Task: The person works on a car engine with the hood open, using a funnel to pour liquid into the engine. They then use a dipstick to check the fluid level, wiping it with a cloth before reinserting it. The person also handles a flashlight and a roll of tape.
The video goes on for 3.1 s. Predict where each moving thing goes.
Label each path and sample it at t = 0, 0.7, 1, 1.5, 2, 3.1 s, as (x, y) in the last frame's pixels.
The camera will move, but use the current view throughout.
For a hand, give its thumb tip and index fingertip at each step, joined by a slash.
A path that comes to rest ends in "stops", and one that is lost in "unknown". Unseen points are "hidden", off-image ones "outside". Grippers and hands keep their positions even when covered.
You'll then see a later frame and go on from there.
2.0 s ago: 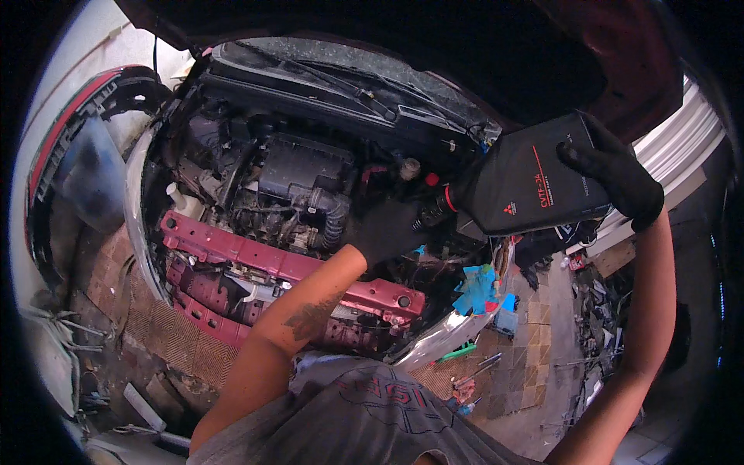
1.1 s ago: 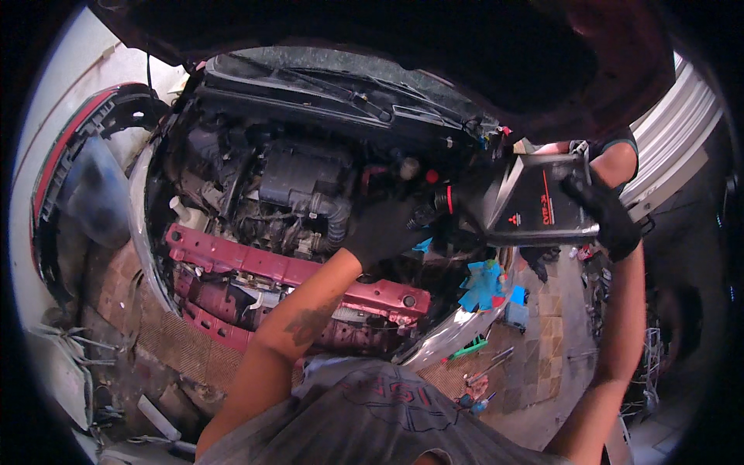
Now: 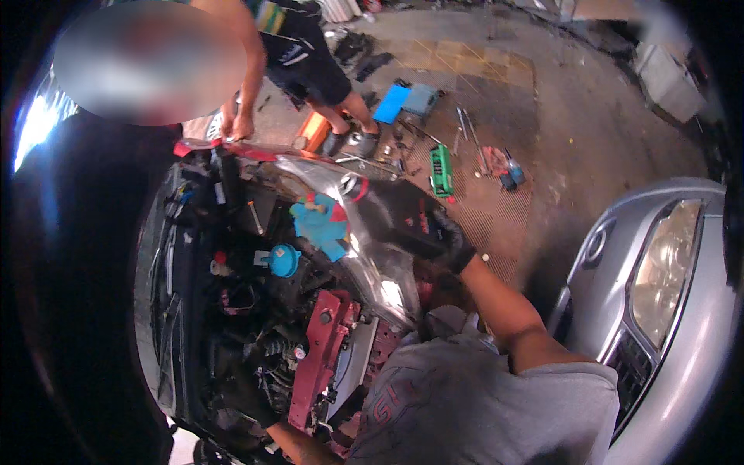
black CVT fluid bottle: (401, 216) (502, 213) (474, 223) stops
black corrugated hose funnel: (236, 366) (255, 375) (251, 387) (240, 387) (234, 374) (256, 394)
left hand: (233, 365)/(229, 367) (245, 370)/(238, 373) (251, 384)/(237, 375) (244, 368)/(236, 364) (237, 363)/(233, 358) (260, 386)/(250, 384)
right hand: (432, 210)/(408, 207) (510, 237)/(493, 243) (475, 248)/(462, 258) (486, 238)/(482, 244) (375, 267)/(368, 273) (303, 306)/(284, 295)

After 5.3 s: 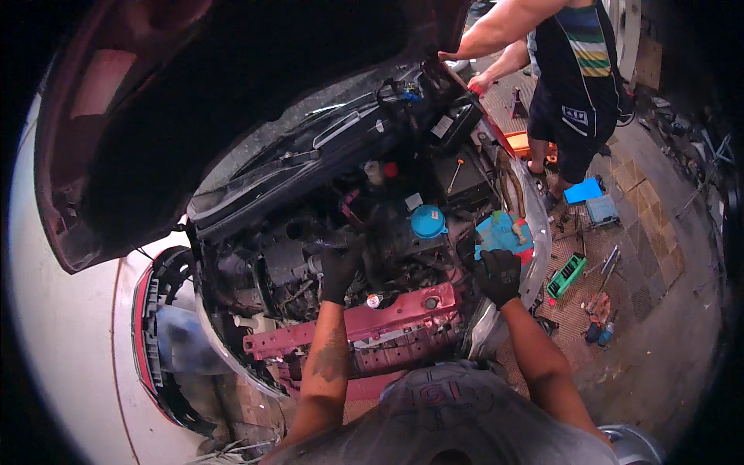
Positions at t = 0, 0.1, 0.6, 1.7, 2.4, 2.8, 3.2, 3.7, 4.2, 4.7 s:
left hand: (362, 241)/(358, 236) (359, 239)/(356, 235) (353, 238)/(349, 232) (346, 245)/(343, 246) (347, 248)/(351, 247) (345, 251)/(347, 250) (352, 246)/(356, 247) (355, 253)/(354, 248) (347, 253)/(345, 249) (339, 255)/(339, 249)

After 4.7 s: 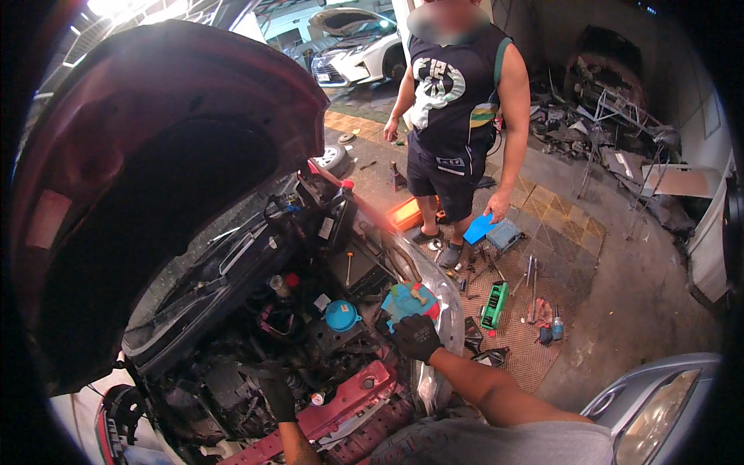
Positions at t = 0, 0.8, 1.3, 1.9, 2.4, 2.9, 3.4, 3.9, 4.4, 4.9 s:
black corrugated hose funnel: (262, 371) (268, 377) (275, 370) (266, 376) (269, 351) (267, 350) (267, 364) (270, 376) (275, 380) (265, 390)
left hand: (271, 367)/(270, 362) (279, 378)/(272, 369) (292, 367)/(292, 361) (285, 372)/(279, 364) (288, 364)/(282, 358) (296, 359)/(288, 356) (294, 369)/(290, 363) (294, 377)/(296, 374) (299, 383)/(294, 375) (295, 391)/(293, 387)

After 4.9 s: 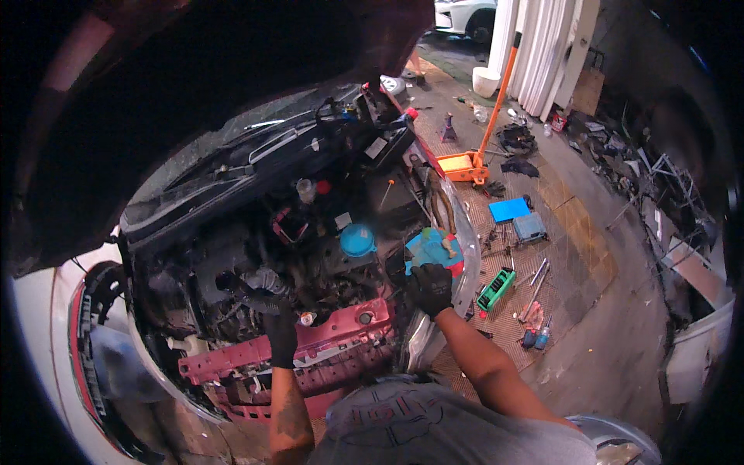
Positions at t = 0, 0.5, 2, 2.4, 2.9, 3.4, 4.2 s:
black corrugated hose funnel: (256, 296) (257, 311) (285, 227) (285, 230) (281, 231) (291, 236) hidden
left hand: (286, 306)/(286, 301) (292, 317)/(290, 307) (296, 256)/(292, 246) (298, 256)/(289, 243) (295, 260)/(286, 248) (306, 263)/(304, 251) (386, 326)/(383, 309)
right hand: (412, 282)/(414, 272) (374, 286)/(377, 274) (336, 291)/(332, 272) (336, 289)/(334, 271) (335, 286)/(334, 270) (324, 274)/(323, 258) (426, 258)/(427, 252)

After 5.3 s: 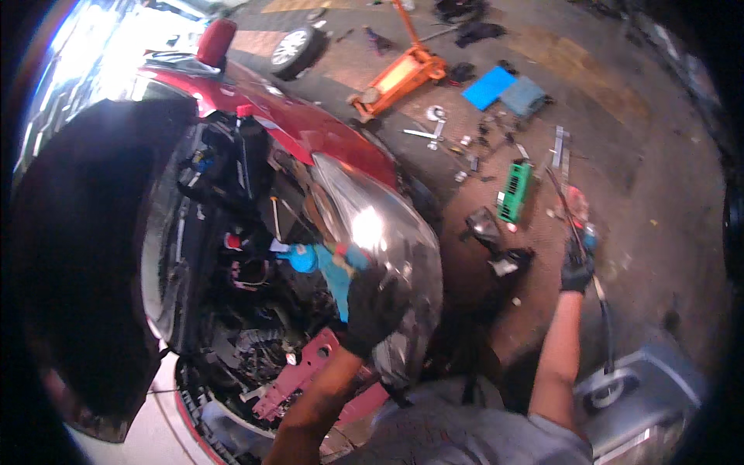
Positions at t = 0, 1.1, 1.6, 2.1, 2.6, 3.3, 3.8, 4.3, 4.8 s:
long thin tube with black rubber end: (585, 262) (551, 255) stops
blue and orange patchwork cloth: (339, 274) (339, 274) (339, 274) (339, 274) (350, 261) (320, 348) (327, 357) (327, 361) (284, 354)
metal dipstick: hidden hidden hidden hidden (407, 311) (276, 301) (349, 302) (300, 310) (289, 355)
left hand: (399, 303)/(393, 279) (381, 311)/(372, 294) (408, 333)/(401, 315) (316, 388)/(309, 382) (365, 284)/(339, 256) (313, 362)/(321, 346) (311, 360)/(319, 345) (312, 373)/(319, 354) (272, 358)/(283, 356)
right hand: (590, 248)/(584, 234) (515, 282)/(507, 278) (557, 271)/(555, 272) (360, 236)/(368, 218) (428, 318)/(431, 303) (343, 356)/(342, 344) (387, 313)/(394, 301) (366, 360)/(367, 353) (357, 383)/(341, 377)

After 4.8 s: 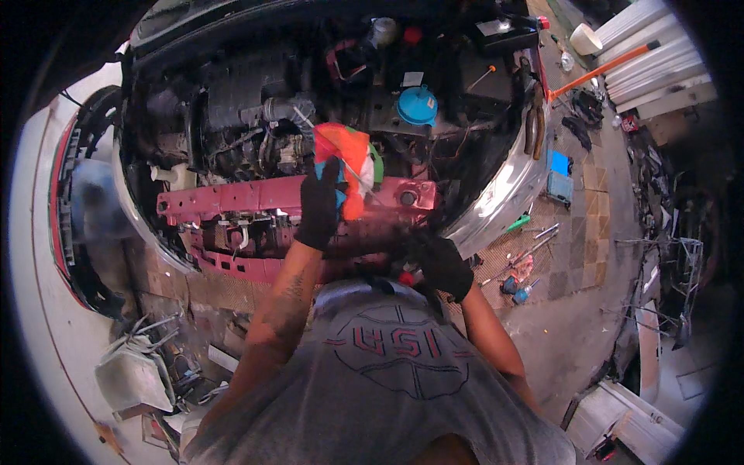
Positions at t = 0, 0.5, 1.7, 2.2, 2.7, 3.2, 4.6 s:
blue and orange patchwork cloth: (345, 166) (369, 180) (280, 141) (281, 142) (280, 144) (279, 144) (287, 139)
metal dipstick: (351, 172) (350, 161) (440, 172) (436, 168) (427, 165) hidden hidden
left hand: (333, 158)/(339, 166) (363, 185)/(367, 186) (284, 152)/(273, 145) (286, 153)/(270, 148) (284, 152)/(270, 149) (286, 152)/(272, 152) (293, 154)/(273, 145)
right hand: (417, 255)/(405, 238) (403, 249)/(397, 238) (465, 186)/(473, 182) (472, 179)/(472, 171) (462, 171)/(466, 161) (394, 148)/(389, 126) (386, 167)/(384, 153)

